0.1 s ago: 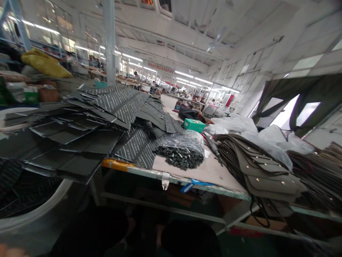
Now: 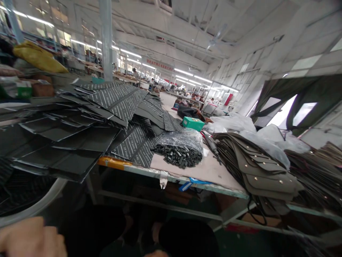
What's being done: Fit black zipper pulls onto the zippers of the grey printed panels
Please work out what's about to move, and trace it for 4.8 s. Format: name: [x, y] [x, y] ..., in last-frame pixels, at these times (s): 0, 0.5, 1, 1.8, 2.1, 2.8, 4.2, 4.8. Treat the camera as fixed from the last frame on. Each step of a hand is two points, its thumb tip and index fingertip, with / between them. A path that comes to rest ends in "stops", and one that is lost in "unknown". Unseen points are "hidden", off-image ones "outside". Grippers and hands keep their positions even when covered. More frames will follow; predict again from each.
grey printed zipper panel: hidden hidden hidden [141, 242] [144, 230] [151, 238] [151, 213] [151, 210]
black zipper pull: hidden [188, 170] [187, 166] [162, 185] stops

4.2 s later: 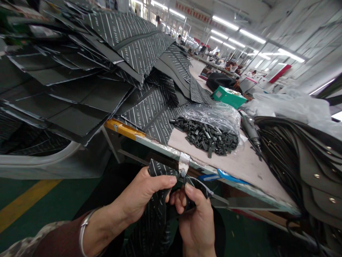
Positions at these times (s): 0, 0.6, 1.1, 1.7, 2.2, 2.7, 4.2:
grey printed zipper panel: [163, 207] [164, 203] [168, 196] [174, 199] [175, 198] [173, 201] [172, 217]
left hand: [178, 179]/[170, 199] [180, 176]/[173, 196] [181, 175]/[177, 188] [180, 185]/[179, 184] [184, 178]/[180, 181] [182, 181]/[180, 184] [170, 199]/[167, 206]
right hand: [188, 183]/[185, 205] [186, 179]/[183, 199] [187, 179]/[183, 186] [183, 194]/[181, 185] [183, 185]/[182, 185] [183, 186]/[182, 186] [183, 206]/[176, 202]

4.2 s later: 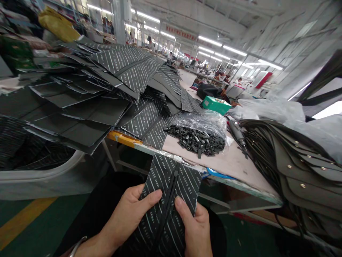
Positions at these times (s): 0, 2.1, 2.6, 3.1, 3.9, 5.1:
grey printed zipper panel: [167, 211] hidden [134, 254] outside [151, 213] [159, 210]
black zipper pull: hidden [199, 154] [199, 154] [186, 188] [173, 174] [175, 173]
right hand: [177, 200]/[171, 199] [196, 152]/[197, 149] [200, 157]/[201, 156] [188, 196]/[187, 196] [174, 183]/[168, 175] [168, 202]/[166, 197]

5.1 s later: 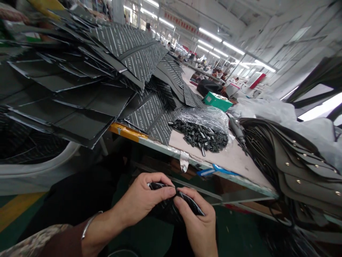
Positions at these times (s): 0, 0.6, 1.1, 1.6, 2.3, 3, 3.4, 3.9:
grey printed zipper panel: [168, 206] [174, 190] [171, 188] [171, 185] [172, 184] [172, 184] [178, 180] [178, 189]
left hand: [176, 191]/[174, 193] [184, 183]/[181, 184] [181, 172]/[176, 192] [184, 173]/[180, 188] [186, 170]/[180, 186] [186, 172]/[182, 186] [185, 169]/[181, 180] [175, 173]/[176, 181]
right hand: [176, 197]/[175, 193] [181, 193]/[183, 190] [190, 178]/[185, 197] [188, 175]/[185, 195] [189, 173]/[185, 191] [189, 172]/[184, 190] [188, 173]/[184, 177] unknown

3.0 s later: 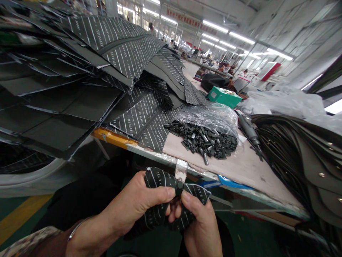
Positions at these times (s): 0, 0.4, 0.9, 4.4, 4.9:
grey printed zipper panel: [161, 208] [170, 202] [171, 212] hidden hidden
grey printed zipper panel: [142, 121] [142, 121] [142, 121] [137, 142] [126, 197]
left hand: [179, 192]/[173, 212] [179, 188]/[174, 202] [167, 191]/[170, 199] [79, 169]/[113, 167] unknown
right hand: [184, 191]/[178, 217] [184, 191]/[180, 195] unknown

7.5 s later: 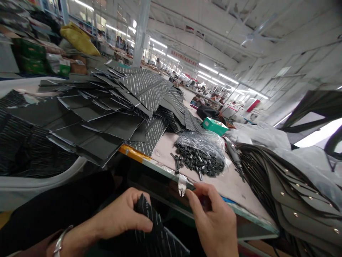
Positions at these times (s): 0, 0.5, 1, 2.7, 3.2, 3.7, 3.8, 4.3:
grey printed zipper panel: [155, 232] [148, 222] [135, 200] [170, 227] [169, 216] [167, 211] stops
black zipper pull: [190, 187] [175, 170] [183, 192] stops
left hand: [152, 232]/[145, 221] [145, 216]/[141, 209] [136, 192]/[132, 188] [178, 211]/[171, 216] [180, 201]/[176, 210] [180, 194]/[172, 208] [180, 193]/[173, 208] [181, 194]/[175, 209]
right hand: [187, 193]/[190, 190] [175, 175]/[175, 174] [191, 220]/[192, 213] [178, 233]/[172, 225] [187, 220]/[186, 221] [186, 200]/[183, 212] stops

